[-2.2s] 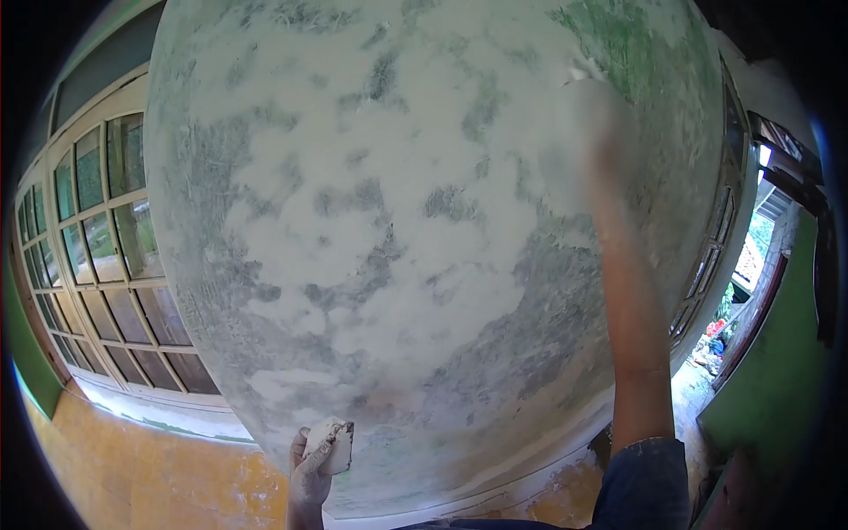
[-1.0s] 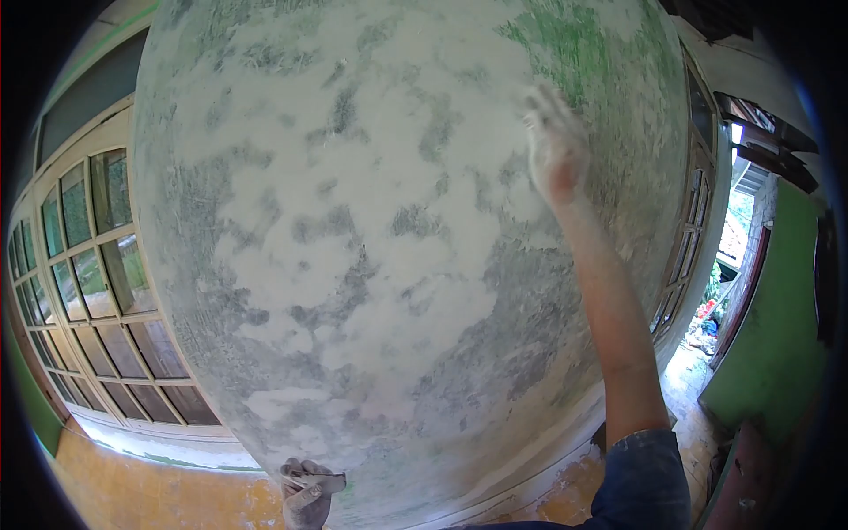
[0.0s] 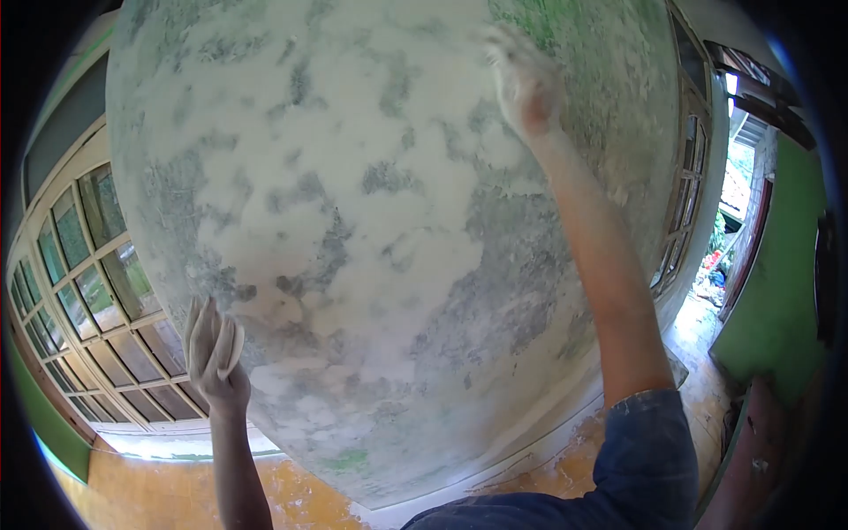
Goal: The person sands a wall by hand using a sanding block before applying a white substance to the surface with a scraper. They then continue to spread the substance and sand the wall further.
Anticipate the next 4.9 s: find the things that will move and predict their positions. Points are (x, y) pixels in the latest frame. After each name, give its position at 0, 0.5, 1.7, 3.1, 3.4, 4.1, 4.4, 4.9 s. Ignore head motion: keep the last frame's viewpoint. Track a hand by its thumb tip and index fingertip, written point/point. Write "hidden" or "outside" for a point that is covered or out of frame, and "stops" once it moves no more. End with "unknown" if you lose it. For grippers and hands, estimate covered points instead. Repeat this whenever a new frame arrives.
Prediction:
folded dusty sandpaper piece: (228, 344) (264, 294) stops
dusty sandpaper sheet: (504, 46) (473, 68) (510, 49) (518, 38) (530, 34) (492, 54) (488, 46) (529, 30)
left hand: (224, 335)/(230, 313) (253, 296)/(266, 270) (256, 297)/(266, 274) (257, 302)/(266, 280) stops
right hand: (493, 57)/(485, 46) (485, 73)/(474, 63) (503, 57)/(492, 49) (514, 51)/(507, 39) (520, 53)/(517, 40) (500, 62)/(501, 50) (501, 46)/(497, 36) (519, 50)/(520, 41)

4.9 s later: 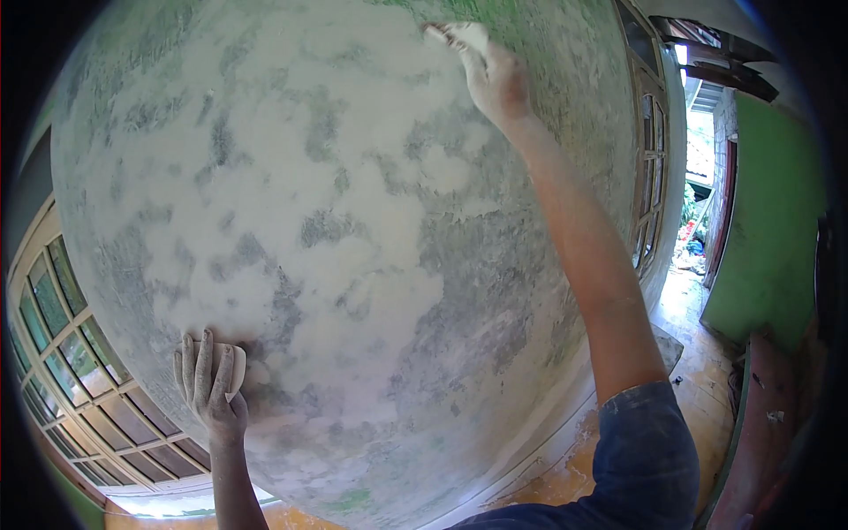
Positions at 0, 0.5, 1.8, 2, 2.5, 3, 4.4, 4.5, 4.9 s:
dusty sandpaper sheet: (460, 36) (400, 66) (442, 45) (382, 55) (417, 21) (344, 31) (383, 20) (405, 12) (357, 32)
right hand: (451, 60)/(452, 50) (422, 61)/(416, 50) (424, 60)/(430, 49) (393, 68)/(402, 53) (391, 47)/(384, 33) (353, 38)/(376, 17) (414, 46)/(374, 23) (422, 40)/(387, 16) (359, 50)/(349, 31)

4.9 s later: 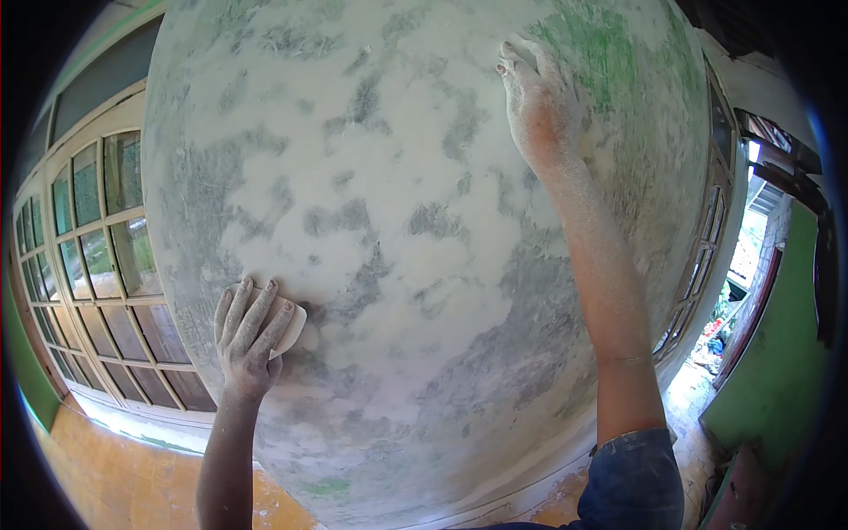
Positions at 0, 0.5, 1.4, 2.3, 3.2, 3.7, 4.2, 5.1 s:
dusty sandpaper sheet: (517, 54) (556, 50) (551, 50) (560, 54) (561, 59) (530, 97) (549, 56) outside
right hand: (514, 72)/(509, 50) (535, 66)/(532, 48) (536, 68)/(533, 51) (540, 75)/(535, 53) (549, 83)/(531, 66) (543, 106)/(523, 89) (538, 80)/(522, 59) (496, 6)/outside

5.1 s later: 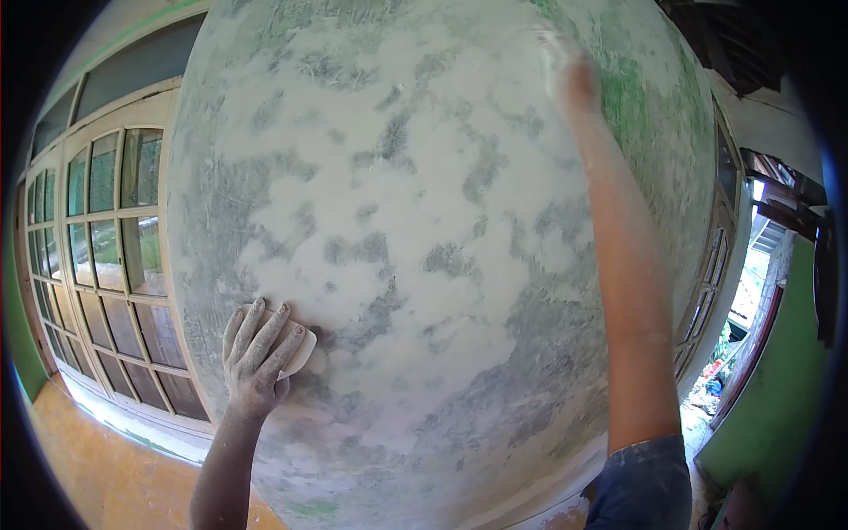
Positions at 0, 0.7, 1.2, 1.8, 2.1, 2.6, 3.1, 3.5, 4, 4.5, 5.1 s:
folded dusty sandpaper piece: (292, 348) (295, 349) (292, 346) (293, 345) (292, 345) (290, 349) (263, 423) (263, 431) (261, 433) (261, 431) (317, 434)
dusty sandpaper sheet: (550, 42) (387, 297) (466, 361) (413, 425) (447, 376) (440, 394) (387, 410) (374, 383) (422, 334) (547, 258) (537, 277)
left hand: (282, 355)/(299, 332) (284, 346)/(295, 326) (289, 337)/(303, 323) (296, 337)/(305, 321) (291, 337)/(299, 319) (288, 347)/(295, 326) (261, 420)/(266, 403) (266, 430)/(274, 418) (264, 436)/(273, 421) (267, 432)/(266, 409) (325, 434)/(325, 407)
right hand: (522, 51)/(511, 41) (418, 303)/(392, 289) (445, 374)/(432, 360) (409, 426)/(390, 422) (433, 396)/(424, 383) (438, 397)/(424, 390) (386, 415)/(371, 403) (379, 381)/(375, 361) (423, 349)/(400, 338) (518, 287)/(517, 267) (533, 299)/(516, 294)

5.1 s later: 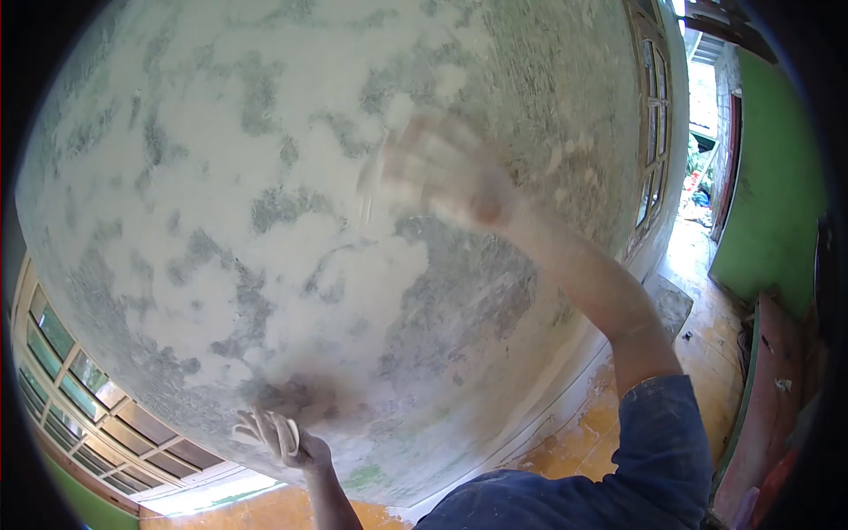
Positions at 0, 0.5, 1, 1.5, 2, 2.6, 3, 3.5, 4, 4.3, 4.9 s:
folded dusty sandpaper piece: (284, 433) (307, 400) (308, 400) (286, 426) (292, 430) (289, 430) (290, 430) (291, 427) (266, 448) (264, 444) (269, 453)
dusty sandpaper sheet: (398, 166) (479, 84) (392, 267) (397, 215) (360, 312) (335, 311) (344, 227) (305, 316) (234, 344) (230, 354) (236, 332)
left hand: (290, 429)/(276, 404) (311, 396)/(297, 376) (310, 397)/(298, 377) (282, 424)/(274, 408) (290, 429)/(284, 412) (289, 431)/(280, 412) (294, 432)/(283, 413) (291, 429)/(282, 411) (265, 448)/(264, 431) (265, 448)/(260, 427) (266, 453)/(263, 439)
right hand: (410, 191)/(377, 200) (466, 115)/(457, 104) (410, 269)/(386, 262) (394, 270)/(372, 253) (369, 323)/(347, 309) (352, 301)/(329, 282) (338, 278)/(311, 266) (311, 332)/(285, 330) (247, 338)/(226, 331) (243, 365)/(226, 351) (247, 366)/(226, 348)

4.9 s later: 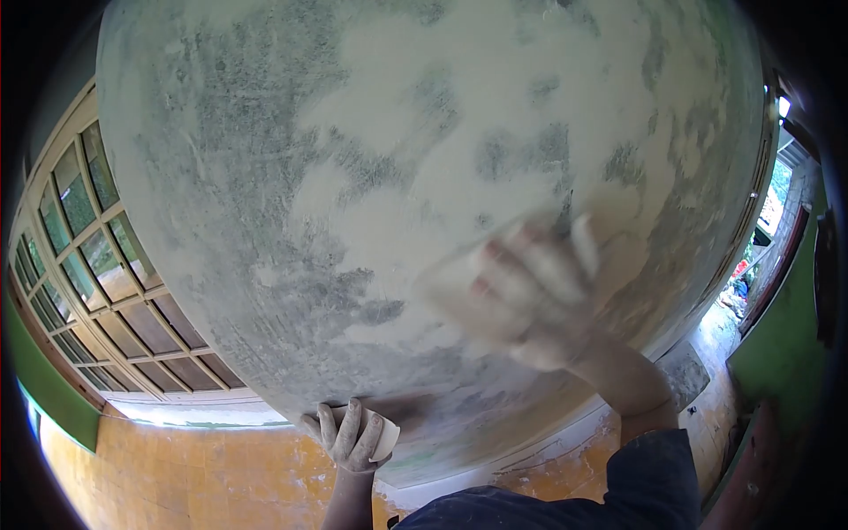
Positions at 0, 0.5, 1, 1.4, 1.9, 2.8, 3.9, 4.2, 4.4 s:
folded dusty sandpaper piece: (378, 435) (381, 428) (385, 418) (384, 416) (385, 417) (501, 473) (482, 471) (502, 437) (538, 418)
dusty sandpaper sheet: (477, 281) (471, 315) (582, 144) (575, 152) (718, 94) (609, 294) (629, 322) (624, 316) (617, 343)
left hand: (372, 435)/(375, 415) (378, 432)/(381, 409) (385, 424)/(386, 401) (383, 418)/(387, 395) (386, 421)/(381, 393) (510, 468)/(502, 453) (485, 461)/(483, 441) (505, 433)/(500, 410) (535, 417)/(544, 393)
right hand: (465, 331)/(465, 301) (485, 332)/(488, 308) (583, 191)/(581, 163) (593, 186)/(592, 155) (698, 116)/(701, 90) (620, 292)/(620, 290) (619, 338)/(627, 321) (603, 347)/(623, 324) (592, 366)/(618, 346)

